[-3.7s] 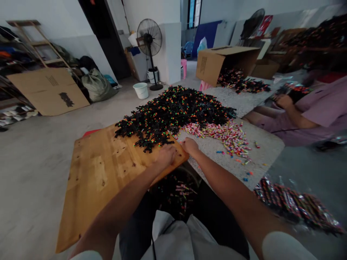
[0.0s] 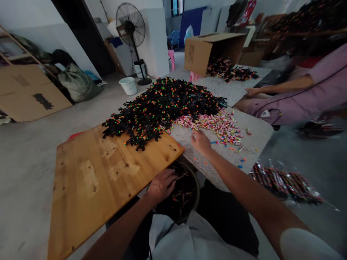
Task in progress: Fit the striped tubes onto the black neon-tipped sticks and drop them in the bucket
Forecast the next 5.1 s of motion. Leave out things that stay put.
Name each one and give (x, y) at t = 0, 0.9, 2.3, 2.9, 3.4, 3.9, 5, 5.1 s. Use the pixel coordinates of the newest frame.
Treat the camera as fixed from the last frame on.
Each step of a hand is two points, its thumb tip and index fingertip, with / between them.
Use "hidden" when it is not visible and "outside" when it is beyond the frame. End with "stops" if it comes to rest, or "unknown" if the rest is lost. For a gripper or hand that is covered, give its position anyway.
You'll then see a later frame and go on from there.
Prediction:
black neon-tipped stick: hidden (153, 135) (169, 150) (167, 154) (164, 163) (160, 172) hidden hidden
striped tube: hidden (199, 133) (186, 160) (183, 162) (182, 166) (175, 176) hidden hidden
striped tube: hidden hidden hidden hidden hidden hidden (188, 139) (183, 148)
left hand: (172, 181)/(176, 175) (154, 136)/(153, 135) (166, 145)/(165, 147) (164, 147)/(163, 150) (157, 156)/(158, 157) (161, 166)/(159, 169) (139, 144)/(141, 146) (134, 141)/(137, 142)
right hand: (193, 136)/(193, 134) (200, 134)/(199, 135) (187, 161)/(186, 159) (186, 164)/(183, 162) (184, 166)/(182, 164) (177, 172)/(175, 172) (187, 140)/(187, 140) (181, 148)/(182, 149)

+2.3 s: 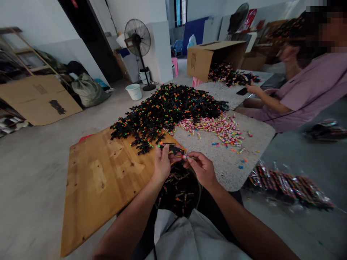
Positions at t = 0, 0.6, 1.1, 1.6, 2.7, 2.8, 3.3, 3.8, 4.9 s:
black neon-tipped stick: (171, 149) (170, 153) (166, 161) (163, 170) hidden hidden hidden hidden hidden
striped tube: (187, 157) (184, 159) (183, 164) (177, 174) hidden hidden hidden hidden hidden
black neon-tipped stick: hidden hidden hidden hidden (144, 147) (142, 147) (154, 149) (155, 150) (157, 152)
striped tube: hidden hidden hidden hidden (190, 140) (185, 149) (163, 162) (166, 162) (168, 163)
left hand: (169, 144)/(168, 147) (167, 146)/(166, 150) (160, 154)/(161, 156) (164, 164)/(162, 167) (143, 145)/(145, 147) (139, 142)/(141, 143) (150, 138)/(152, 137) (149, 139)/(151, 140) (149, 142)/(150, 143)
right hand: (188, 158)/(187, 157) (186, 162)/(184, 159) (184, 163)/(183, 162) (179, 170)/(177, 171) (189, 141)/(189, 141) (183, 149)/(184, 150) (162, 162)/(162, 162) (164, 162)/(167, 163) (168, 163)/(168, 164)

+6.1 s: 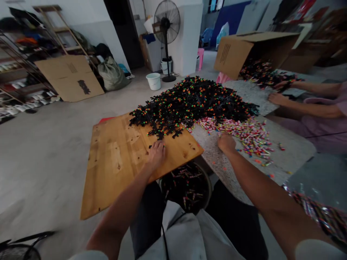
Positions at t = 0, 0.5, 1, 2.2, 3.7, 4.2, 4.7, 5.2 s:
black neon-tipped stick: (156, 146) (153, 149) (161, 152) (163, 155) (164, 156) (166, 158) hidden hidden
striped tube: (220, 135) (205, 146) (173, 164) (177, 166) (180, 167) (183, 167) (191, 181) hidden
left hand: (166, 150)/(168, 146) (153, 140)/(155, 143) (154, 138)/(156, 143) (154, 142)/(158, 148) (160, 144)/(162, 151) (162, 146)/(165, 153) (159, 139)/(160, 143) (169, 143)/(165, 144)
right hand: (220, 137)/(222, 135) (203, 148)/(203, 148) (174, 165)/(172, 164) (181, 166)/(177, 164) (182, 166)/(183, 165) (185, 165)/(185, 164) (192, 178)/(190, 179) (218, 152)/(215, 151)

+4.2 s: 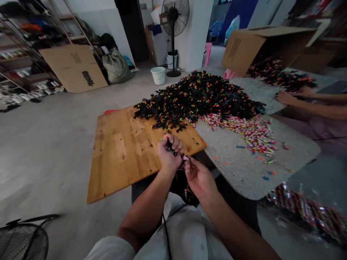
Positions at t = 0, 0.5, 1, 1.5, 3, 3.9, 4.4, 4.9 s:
striped tube: (187, 159) (193, 174) hidden hidden hidden hidden hidden hidden
black neon-tipped stick: hidden (168, 135) (167, 137) (168, 142) (179, 141) (193, 163) hidden hidden
striped tube: hidden hidden hidden (242, 138) (194, 150) hidden hidden hidden
left hand: (168, 137)/(171, 144) (163, 131)/(164, 135) (173, 137)/(168, 137) (168, 133)/(167, 137) (182, 134)/(184, 139) (193, 166)/(193, 161) (185, 129)/(182, 126) (188, 133)/(183, 133)
right hand: (189, 157)/(189, 156) (194, 171)/(191, 172) (222, 147)/(218, 146) (234, 139)/(232, 140) (199, 147)/(199, 150) (255, 146)/(258, 144) unknown

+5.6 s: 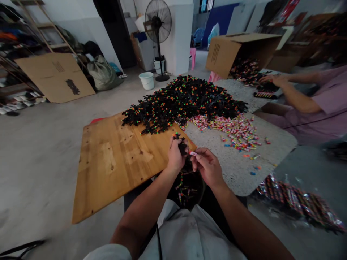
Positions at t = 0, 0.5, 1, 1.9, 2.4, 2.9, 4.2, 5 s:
black neon-tipped stick: (181, 145) (180, 145) (179, 148) (178, 150) (178, 152) hidden hidden hidden
striped tube: (194, 154) (191, 158) (190, 161) (188, 163) (184, 170) hidden hidden hidden
striped tube: hidden hidden hidden hidden hidden (222, 137) (185, 157) (183, 163)
left hand: (181, 139)/(179, 136) (180, 138)/(176, 135) (179, 142)/(175, 142) (179, 144)/(175, 145) (180, 149)/(179, 146) (185, 166)/(185, 166) (177, 138)/(176, 134) (177, 143)/(176, 140)
right hand: (195, 154)/(196, 154) (194, 160)/(193, 159) (192, 166)/(191, 163) (190, 169)/(188, 165) (191, 164)/(190, 166) (221, 138)/(222, 140) (186, 158)/(184, 156) (182, 165)/(181, 165)

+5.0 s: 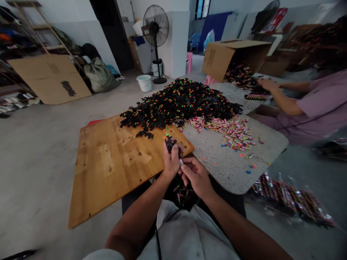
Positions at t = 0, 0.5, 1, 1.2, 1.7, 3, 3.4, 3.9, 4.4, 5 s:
black neon-tipped stick: hidden hidden (152, 136) (152, 139) (156, 146) (161, 153) (160, 157) (160, 158) (163, 156) (176, 173)
striped tube: hidden hidden hidden (210, 145) (175, 163) (178, 167) (177, 167) (177, 170) (181, 165) (188, 178)
left hand: (176, 143)/(174, 140) (178, 172)/(180, 170) (151, 138)/(155, 133) (152, 141)/(155, 139) (152, 138)/(153, 139) (155, 140)/(156, 146) (155, 145)/(155, 151) (152, 146)/(153, 151) (157, 144)/(158, 148) (140, 137)/(139, 133)
right hand: (181, 165)/(180, 164) (227, 139)/(227, 138) unknown

